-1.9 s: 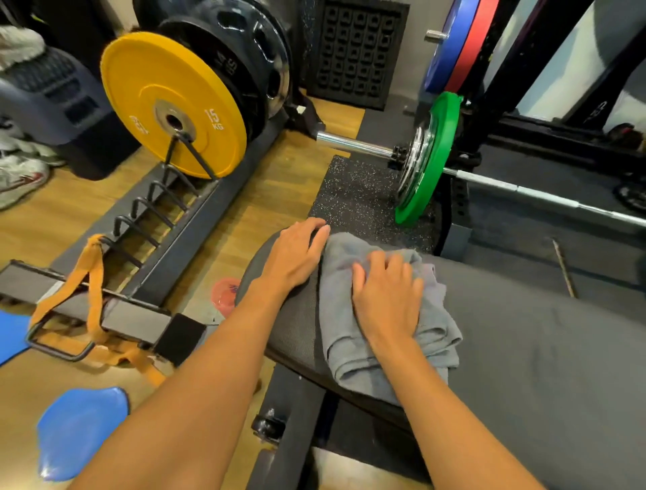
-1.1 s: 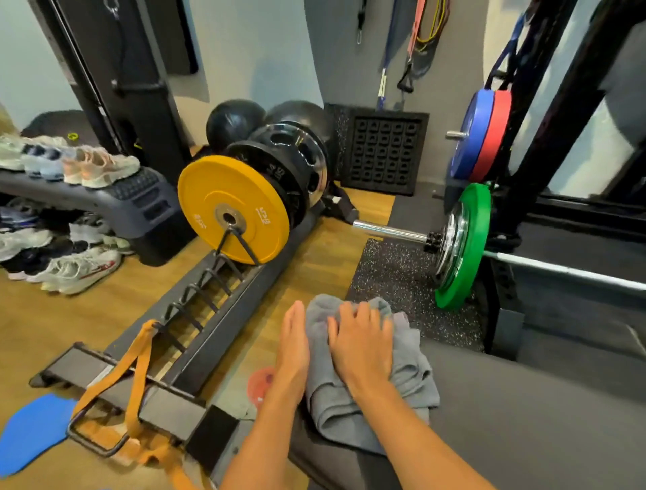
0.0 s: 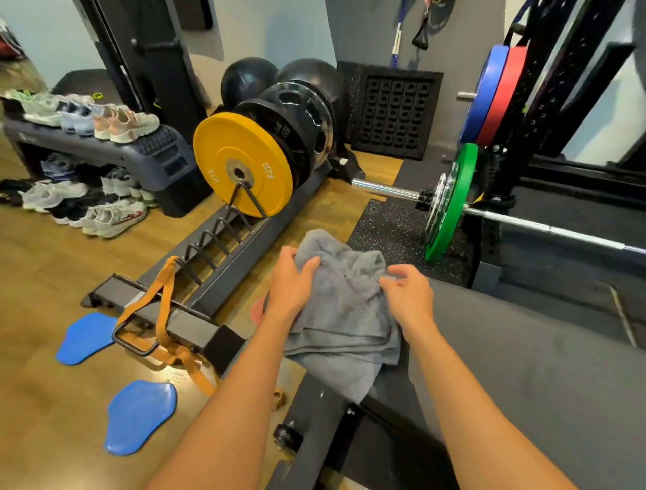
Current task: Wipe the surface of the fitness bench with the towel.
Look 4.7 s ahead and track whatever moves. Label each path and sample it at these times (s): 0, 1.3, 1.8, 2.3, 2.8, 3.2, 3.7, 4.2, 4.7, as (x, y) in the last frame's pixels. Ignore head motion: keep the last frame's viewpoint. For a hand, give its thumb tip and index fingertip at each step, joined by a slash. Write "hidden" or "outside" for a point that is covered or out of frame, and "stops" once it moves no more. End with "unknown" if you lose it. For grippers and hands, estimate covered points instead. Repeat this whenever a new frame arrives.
grey towel: (341, 305) (350, 243) (358, 214) (377, 165) (344, 282) (346, 299) (335, 293) (593, 374) outside
left hand: (315, 255)/(305, 257) (325, 185)/(329, 167) (326, 160)/(336, 159) (329, 156)/(342, 159) (303, 259)/(299, 257) (341, 283)/(337, 263) (330, 273)/(324, 252) (602, 349)/(563, 313) outside
right hand: (383, 278)/(386, 269) (377, 243)/(376, 217) (390, 154)/(390, 148) (396, 184)/(402, 159) (375, 254)/(394, 245) (352, 284)/(364, 266) (345, 274)/(346, 269) (614, 355)/(605, 346) outside

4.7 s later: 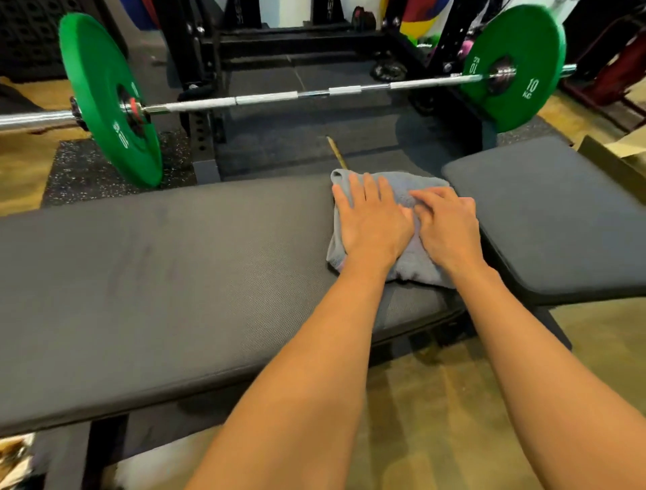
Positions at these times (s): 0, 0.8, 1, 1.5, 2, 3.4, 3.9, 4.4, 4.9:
grey towel: (399, 227) (30, 355) outside outside outside (277, 296) (172, 220) (168, 205) (172, 212)
left hand: (400, 207)/(377, 179) outside outside outside outside (256, 275)/(245, 237) (155, 197)/(142, 184) (171, 223)/(160, 227) (161, 192)/(151, 185)
right hand: (420, 203)/(412, 194) (9, 329)/(55, 303) outside outside outside (276, 271)/(294, 241) (163, 194)/(178, 174) (195, 232)/(203, 215) (178, 185)/(198, 180)

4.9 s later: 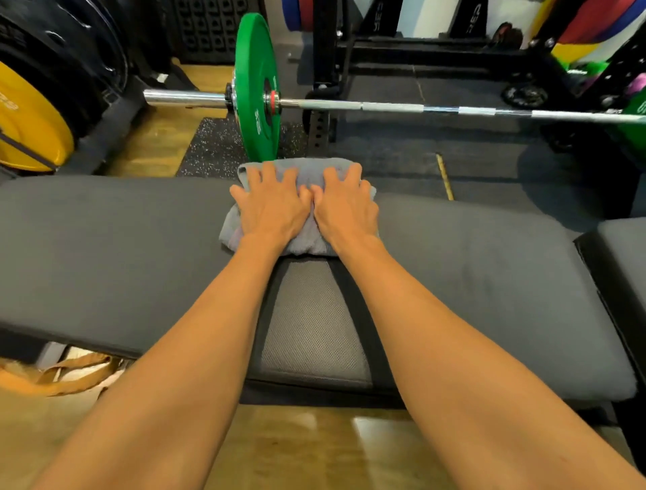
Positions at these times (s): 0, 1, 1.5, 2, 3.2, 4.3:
grey towel: (301, 206) (517, 226) outside outside outside outside
left hand: (298, 187)/(288, 177) (528, 205)/(502, 197) (641, 194)/(633, 183) outside outside outside
right hand: (315, 183)/(330, 182) (545, 203)/(549, 213) outside outside outside outside

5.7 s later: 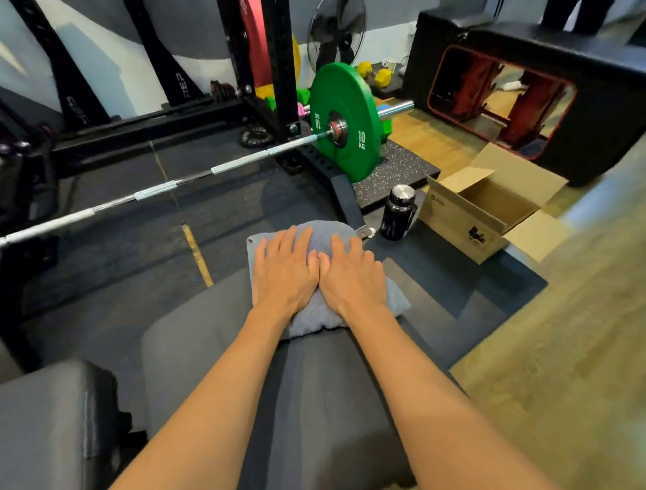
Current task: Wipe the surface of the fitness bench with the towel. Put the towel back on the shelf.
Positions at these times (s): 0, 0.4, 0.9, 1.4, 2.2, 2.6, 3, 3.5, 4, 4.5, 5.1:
grey towel: (320, 279) (322, 347) (314, 363) (305, 356) (618, 138) hidden hidden hidden outside outside outside
left hand: (312, 251)/(306, 232) (295, 317)/(261, 296) (286, 331)/(266, 334) (266, 301)/(264, 289) (525, 12)/(506, 53) unknown
right hand: (322, 252)/(336, 237) (355, 313)/(384, 284) (344, 334)/(381, 324) (334, 323)/(358, 305) outside unknown

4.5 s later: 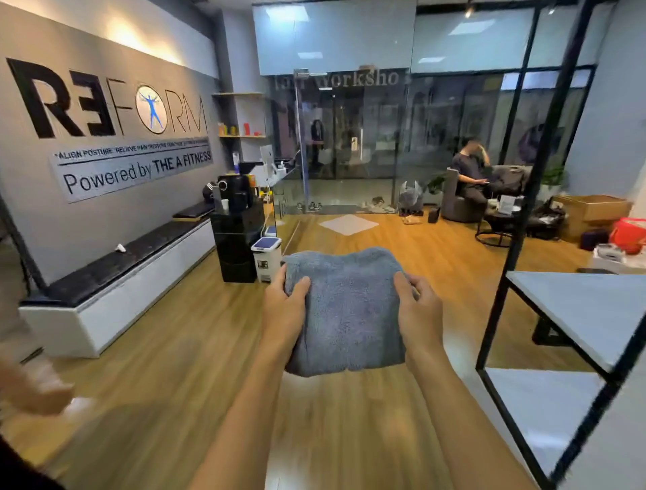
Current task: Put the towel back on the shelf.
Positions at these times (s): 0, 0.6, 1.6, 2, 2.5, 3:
grey towel: (345, 311) (391, 204) (559, 222) (588, 267) (613, 364) (630, 431)
left hand: (307, 278)/(308, 260) (380, 189)/(382, 183) (571, 213)/(584, 211) (614, 262)/(636, 265) outside outside
right hand: (397, 273)/(392, 274) (419, 191)/(418, 194) (572, 219)/(579, 222) (584, 268)/(591, 271) (598, 361)/(601, 367) (600, 422)/(602, 435)

